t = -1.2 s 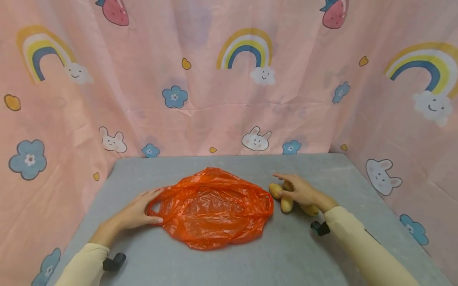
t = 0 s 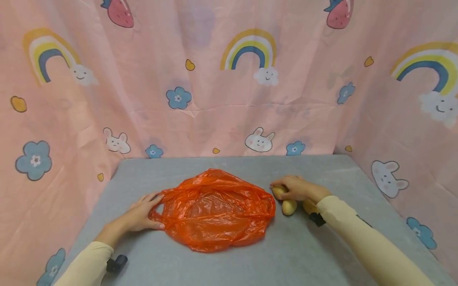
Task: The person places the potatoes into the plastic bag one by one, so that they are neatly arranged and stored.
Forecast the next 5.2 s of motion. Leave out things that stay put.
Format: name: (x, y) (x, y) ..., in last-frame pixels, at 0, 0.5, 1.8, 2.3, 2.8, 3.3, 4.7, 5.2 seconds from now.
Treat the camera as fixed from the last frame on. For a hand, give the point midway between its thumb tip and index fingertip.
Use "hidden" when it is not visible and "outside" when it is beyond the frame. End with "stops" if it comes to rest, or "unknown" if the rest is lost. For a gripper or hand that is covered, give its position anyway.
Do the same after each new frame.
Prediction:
small yellow potato: (279, 192) (274, 178) (198, 195) (181, 191) (173, 203) (174, 206) stops
right hand: (279, 190) (274, 176) (203, 189) (184, 189) (178, 202) (179, 205) (193, 187) (210, 184)

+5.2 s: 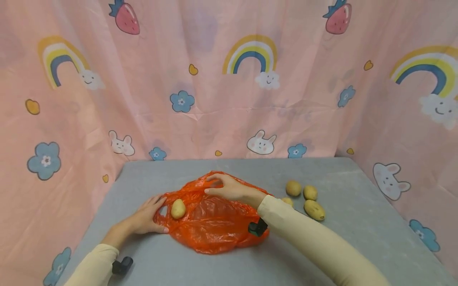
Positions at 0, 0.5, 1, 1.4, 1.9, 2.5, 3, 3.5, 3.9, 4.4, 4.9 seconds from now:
round brownish potato: (293, 188) (293, 188) (293, 188) (293, 188) (293, 188) (293, 188) (293, 188) (292, 188) (292, 186) (277, 173) (233, 180)
right hand: (212, 185) (231, 182) (244, 183) (259, 181) (276, 175) (292, 171) (299, 178) (297, 185) (295, 183) (280, 171) (238, 179)

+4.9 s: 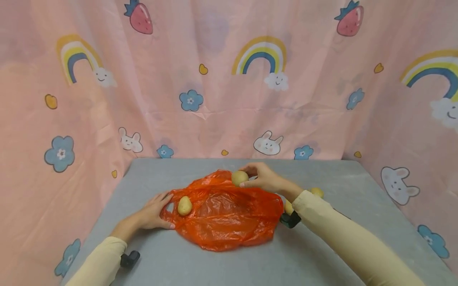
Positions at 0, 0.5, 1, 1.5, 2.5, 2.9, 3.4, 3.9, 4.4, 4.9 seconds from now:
round brownish potato: (240, 179) (211, 192) (202, 202) (200, 204) stops
right hand: (245, 178) (217, 192) (209, 200) (207, 203) (207, 205) (209, 202) (216, 194) (234, 189) (256, 187) (281, 189)

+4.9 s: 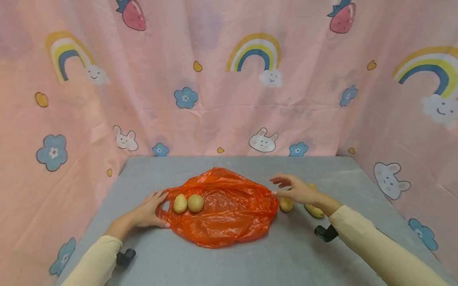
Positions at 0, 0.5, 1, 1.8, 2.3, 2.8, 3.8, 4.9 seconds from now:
small yellow potato: (286, 204) (286, 204) (287, 204) (287, 202) (285, 188) (272, 184) (235, 188) (213, 204)
right hand: (275, 186) (289, 197) (289, 202) (287, 202) (286, 187) (274, 184) (238, 188) (216, 204)

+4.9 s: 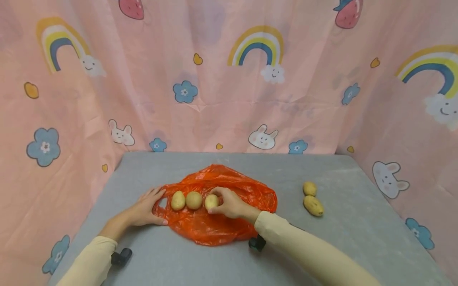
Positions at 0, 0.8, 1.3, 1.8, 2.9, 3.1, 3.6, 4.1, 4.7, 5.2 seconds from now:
right hand: (215, 202) (213, 199) (212, 199) (214, 196) (241, 184) (248, 181) (268, 177) (287, 174) (303, 172) (313, 184)

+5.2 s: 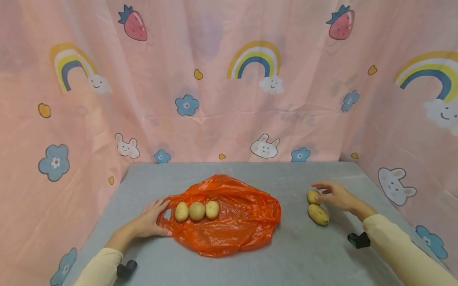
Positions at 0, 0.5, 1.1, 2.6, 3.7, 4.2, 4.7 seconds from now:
small yellow potato: (313, 197) (314, 195) (314, 194) (274, 191) (230, 208) (226, 208) (225, 208)
right hand: (317, 191) (319, 193) (316, 192) (277, 190) (233, 208) (228, 208) (227, 208)

